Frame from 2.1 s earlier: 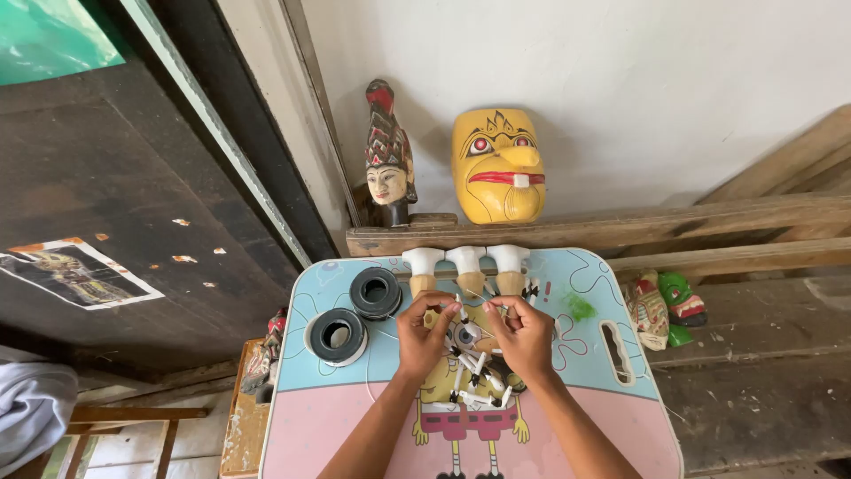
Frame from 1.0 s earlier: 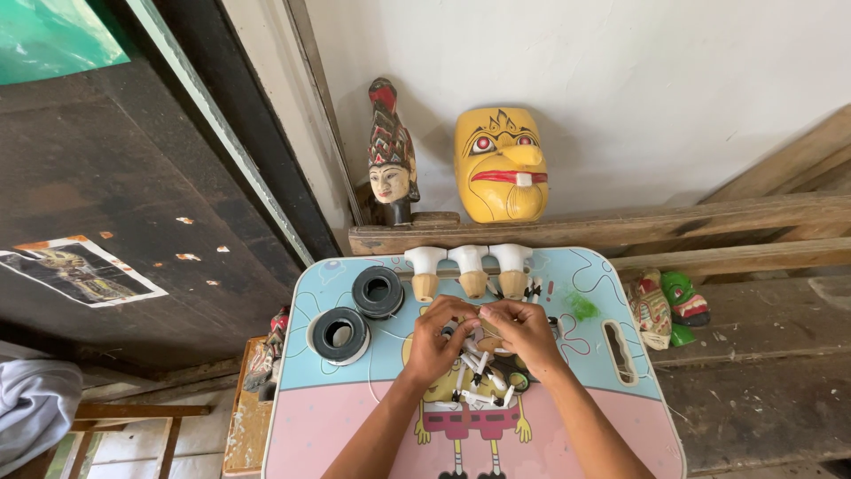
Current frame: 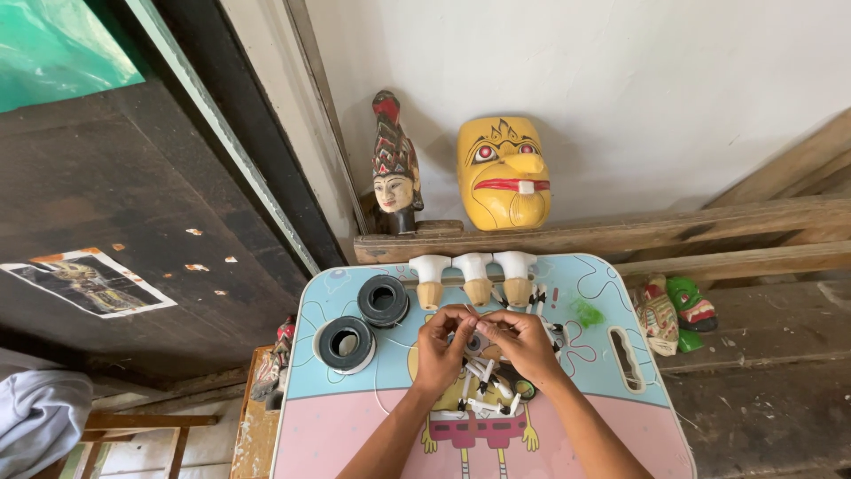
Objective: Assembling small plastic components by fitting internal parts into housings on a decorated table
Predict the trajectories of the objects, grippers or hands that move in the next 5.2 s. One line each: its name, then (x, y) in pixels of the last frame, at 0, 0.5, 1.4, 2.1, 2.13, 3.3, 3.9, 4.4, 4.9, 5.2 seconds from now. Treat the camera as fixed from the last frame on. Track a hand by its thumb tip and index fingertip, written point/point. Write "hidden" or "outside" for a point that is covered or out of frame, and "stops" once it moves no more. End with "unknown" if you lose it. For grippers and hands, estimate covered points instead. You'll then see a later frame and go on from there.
left hand: (474, 318)/(476, 323) (463, 314)/(466, 318) (480, 323)/(480, 329) (490, 328)/(488, 329) (490, 329)/(488, 330) (480, 326)/(483, 321) (487, 328)/(489, 316) (491, 332)/(491, 321) (480, 319)/(481, 314) (476, 318)/(479, 314)
right hand: (480, 325)/(473, 325) (500, 312)/(495, 307) (488, 325)/(482, 318) (491, 323)/(483, 323) (491, 323)/(482, 322) (495, 323)/(485, 324) (486, 324)/(477, 325) (485, 328)/(475, 332) stops

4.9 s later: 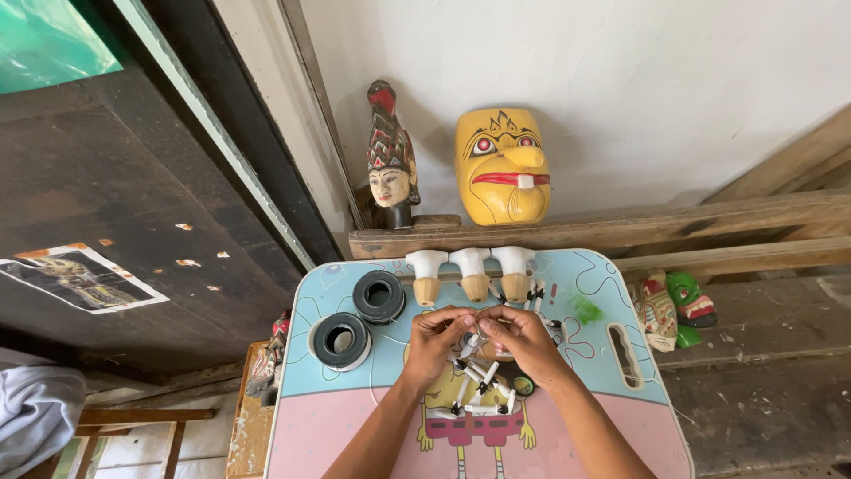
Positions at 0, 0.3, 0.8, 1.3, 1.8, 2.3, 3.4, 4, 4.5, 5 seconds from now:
small white and black puppet arm: (465, 353) (463, 352) (468, 348) (479, 338) hidden hidden hidden hidden (510, 325) (509, 324)
left hand: (477, 316)/(478, 310) (474, 315)/(476, 310) (481, 320)/(483, 317) (478, 319)/(482, 316) (477, 321)/(481, 311) (470, 319)/(476, 309) (479, 324)/(479, 320) (478, 323)/(483, 318) (465, 317)/(470, 311) (458, 314)/(464, 312)
right hand: (483, 325)/(473, 322) (485, 328)/(475, 324) (478, 324)/(471, 322) (484, 319)/(477, 318) (493, 310)/(486, 308) (483, 321)/(477, 318) stops

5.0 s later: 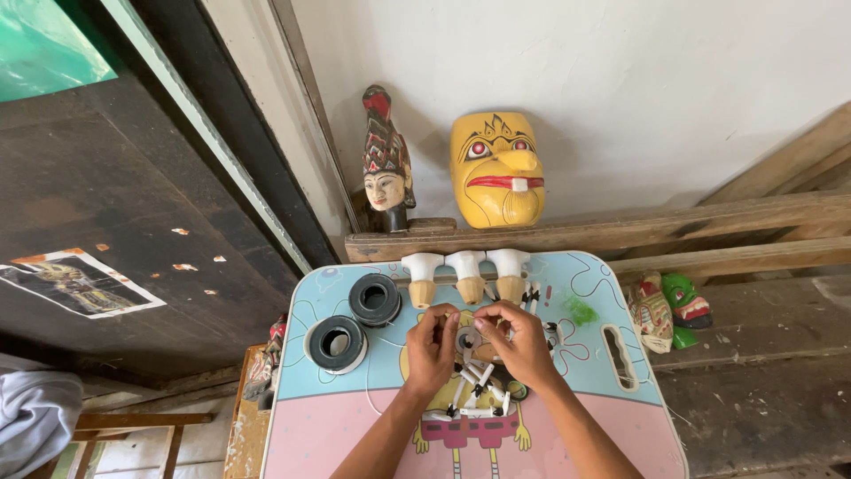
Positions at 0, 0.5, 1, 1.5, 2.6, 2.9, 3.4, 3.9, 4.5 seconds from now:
left hand: (454, 318)/(459, 315) (463, 321)/(466, 320) (450, 316)/(457, 317) (468, 323)/(470, 323) stops

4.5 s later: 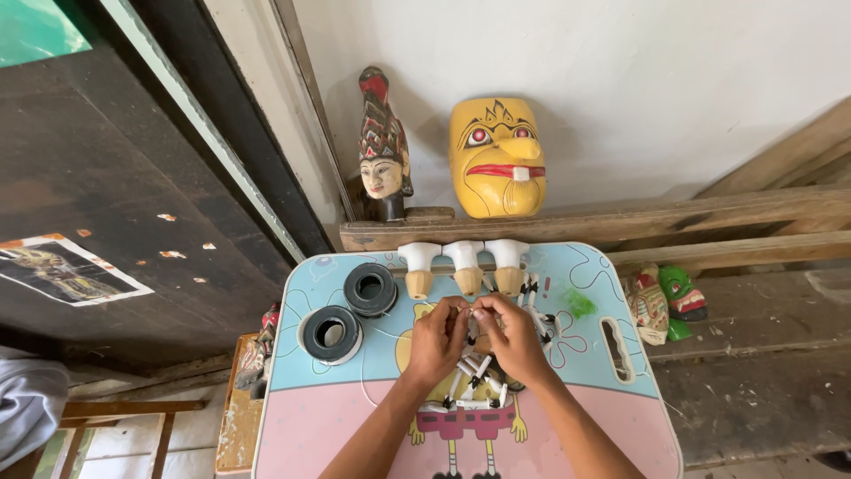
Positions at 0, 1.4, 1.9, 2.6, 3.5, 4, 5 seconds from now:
small white and black puppet arm: hidden (467, 339) (466, 345) (463, 337) (496, 333) (504, 328) (509, 329)
left hand: (466, 314)/(466, 310) (456, 310)/(459, 306) (451, 309)/(454, 305) (454, 307)/(459, 307) (472, 313)/(472, 309) (470, 317)/(471, 327) (445, 299)/(450, 320)
right hand: (478, 309)/(471, 312) (473, 314)/(461, 305) (476, 323)/(458, 306) (474, 312)/(465, 304) (501, 298)/(490, 301) (509, 295)/(502, 295) (515, 291)/(507, 294)

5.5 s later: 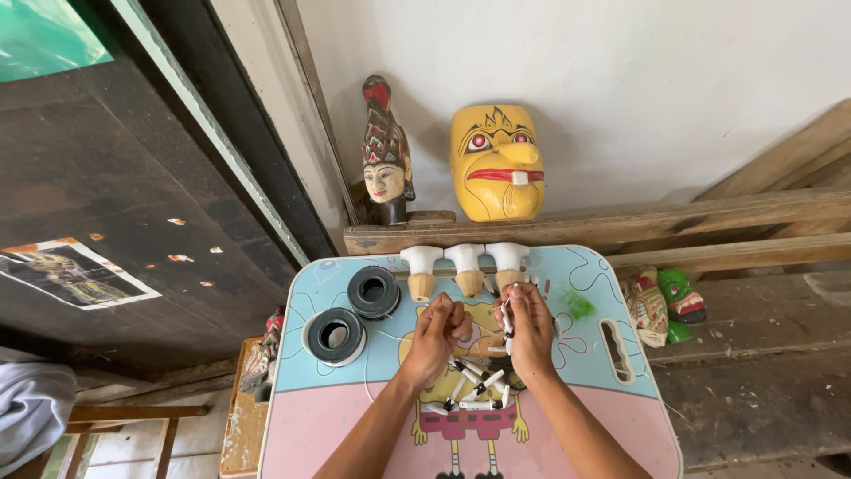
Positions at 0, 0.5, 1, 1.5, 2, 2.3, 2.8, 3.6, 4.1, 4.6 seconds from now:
left hand: (448, 302)/(443, 319) (437, 296)/(433, 315) (432, 295)/(428, 313) (475, 316)/(474, 310) (449, 300)/(451, 298) (447, 298)/(448, 300) (448, 300)/(452, 302) (442, 298)/(449, 298) (467, 312)/(470, 315) (467, 311)/(468, 315)
right hand: (516, 289)/(507, 294) (526, 287)/(514, 286) (484, 312)/(489, 293) (479, 312)/(478, 309) (485, 306)/(483, 305) (484, 310)/(481, 312) (489, 308)/(486, 311) (488, 304)/(483, 307) (473, 315)/(468, 306) (480, 312)/(476, 311)

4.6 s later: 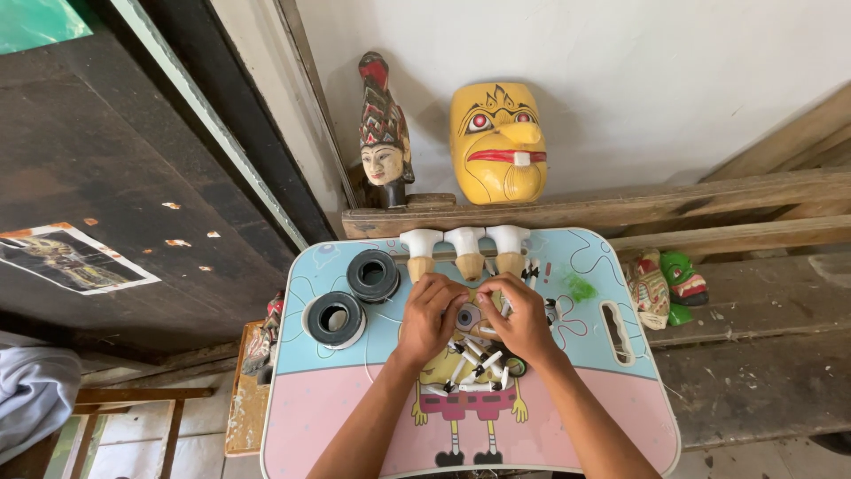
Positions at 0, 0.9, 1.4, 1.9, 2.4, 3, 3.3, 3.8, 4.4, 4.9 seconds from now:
small white and black puppet arm piece: (473, 346) (461, 334) (458, 289) (458, 285) (463, 290) stops
left hand: (466, 294)/(467, 298) (469, 348)/(469, 338) (461, 298)/(457, 293) (465, 295)/(463, 282) (471, 298)/(471, 287) stops

